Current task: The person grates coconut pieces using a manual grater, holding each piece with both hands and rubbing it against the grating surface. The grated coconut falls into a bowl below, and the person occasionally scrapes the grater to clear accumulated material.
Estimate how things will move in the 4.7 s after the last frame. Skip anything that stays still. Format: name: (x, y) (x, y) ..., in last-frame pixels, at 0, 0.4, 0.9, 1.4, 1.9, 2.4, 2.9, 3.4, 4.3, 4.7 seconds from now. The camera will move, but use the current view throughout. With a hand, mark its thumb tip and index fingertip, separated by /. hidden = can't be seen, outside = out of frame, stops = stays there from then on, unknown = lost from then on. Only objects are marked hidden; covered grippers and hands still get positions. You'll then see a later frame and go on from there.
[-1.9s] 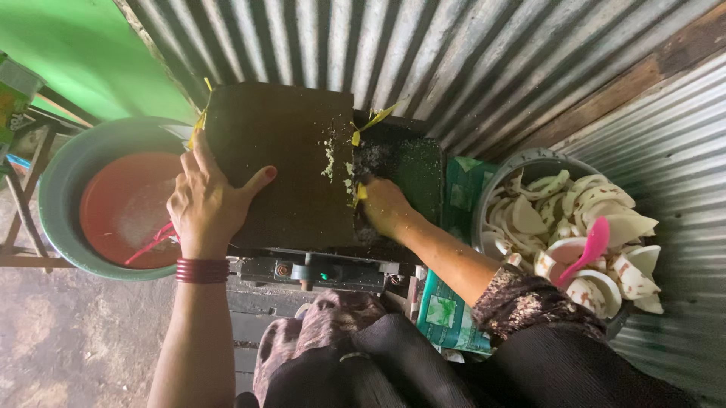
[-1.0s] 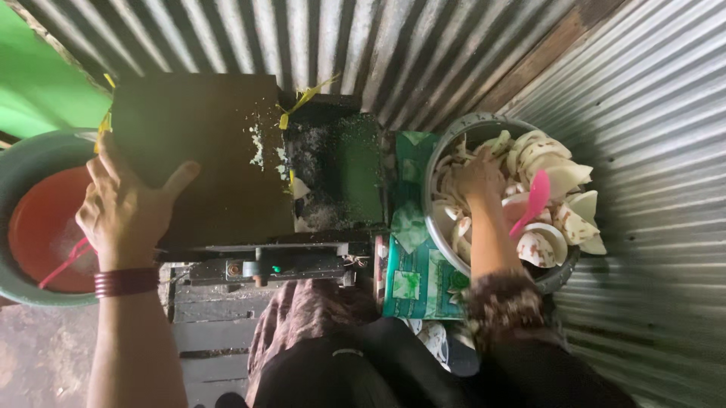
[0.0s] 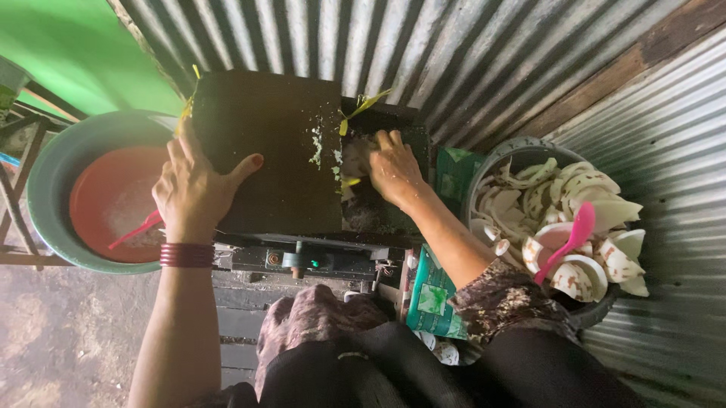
right hand: (379, 167)/(379, 170) (374, 179)/(372, 172) (367, 182)/(365, 179) (375, 175)/(370, 172) (357, 177)/(360, 170) (372, 183)/(370, 179) (359, 185)/(353, 170) (358, 187)/(349, 170) (355, 198)/(346, 182) (368, 197)/(357, 190)

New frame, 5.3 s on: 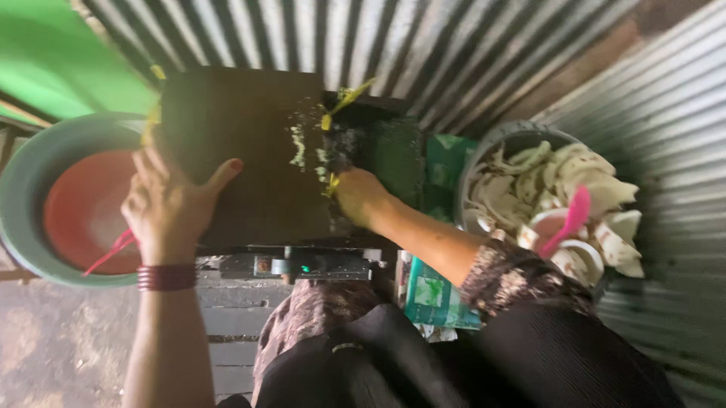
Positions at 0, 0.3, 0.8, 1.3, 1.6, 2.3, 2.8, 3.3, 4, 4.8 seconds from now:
white coconut wedge: hidden (594, 164) (577, 161) (478, 159) hidden hidden hidden hidden hidden hidden
right hand: (349, 197)/(344, 196) (351, 182)/(340, 174) (568, 165)/(572, 150) (492, 156)/(484, 135) (345, 160)/(343, 147) (352, 182)/(338, 148) (355, 176)/(351, 170) (349, 178)/(335, 162) (355, 177)/(346, 167) (354, 182)/(341, 167)

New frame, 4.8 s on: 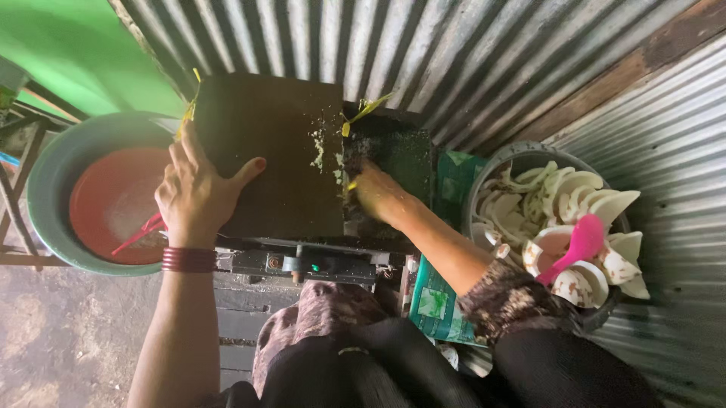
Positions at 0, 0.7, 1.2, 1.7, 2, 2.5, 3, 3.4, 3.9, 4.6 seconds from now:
curved white coconut piece: hidden hidden hidden hidden (528, 207) (358, 160) hidden hidden hidden hidden
right hand: (366, 189)/(355, 174) (356, 196)/(350, 191) (359, 192)/(352, 189) (476, 222)/(480, 209) (543, 212)/(554, 195) (371, 177)/(356, 155) (382, 190)/(361, 173) (368, 189)/(354, 176) (370, 189)/(358, 174) (364, 186)/(362, 189)

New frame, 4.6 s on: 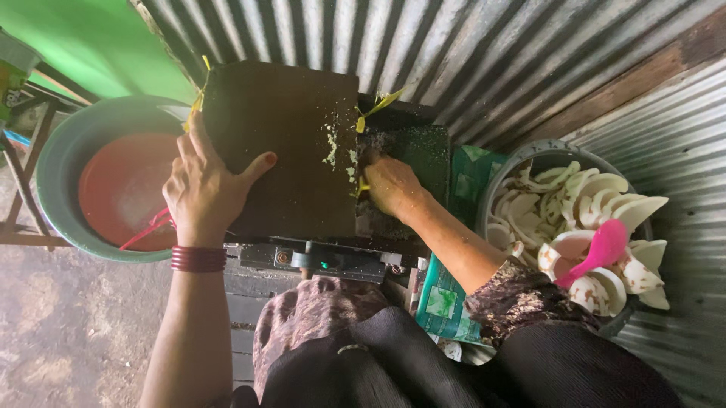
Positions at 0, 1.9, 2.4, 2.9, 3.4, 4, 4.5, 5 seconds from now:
pointed curved coconut slice: (641, 211) hidden (630, 203) (423, 172) hidden hidden hidden hidden
left hand: (275, 160)/(190, 106) (262, 163)/(187, 115) (261, 162)/(185, 118) (273, 159)/(192, 107) stops
right hand: (376, 182)/(374, 184) (615, 186)/(623, 164) (635, 202)/(641, 187) (444, 162)/(440, 154) (385, 172)/(372, 150) (367, 196)/(368, 164) (377, 191)/(382, 178) (365, 185)/(368, 183)

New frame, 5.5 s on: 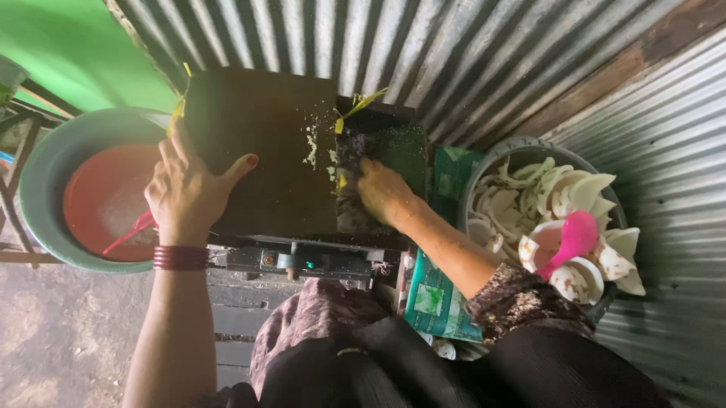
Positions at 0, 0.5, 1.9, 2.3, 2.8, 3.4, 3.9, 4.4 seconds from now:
brown-speckled coconut piece: hidden hidden hidden hidden (510, 205) (359, 171) hidden hidden
right hand: (373, 191)/(372, 188) (357, 191)/(352, 179) (354, 199)/(352, 199) (435, 190)/(434, 185) (536, 207)/(535, 179) (376, 182)/(363, 163) (364, 179)/(365, 171) (354, 185)/(351, 178)

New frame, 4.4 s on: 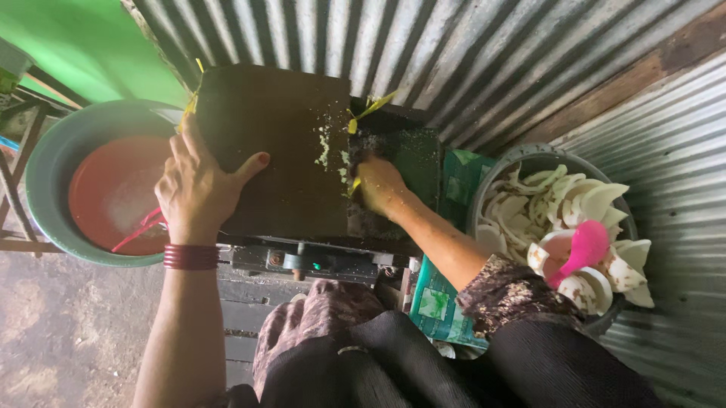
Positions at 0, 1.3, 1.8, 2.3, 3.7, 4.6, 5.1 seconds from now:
right hand: (363, 186)/(360, 179) (371, 187)/(367, 187) (459, 163)/(463, 161) (591, 189)/(606, 185) (382, 196)/(374, 187) (374, 192)/(369, 184) (361, 193)/(349, 174)

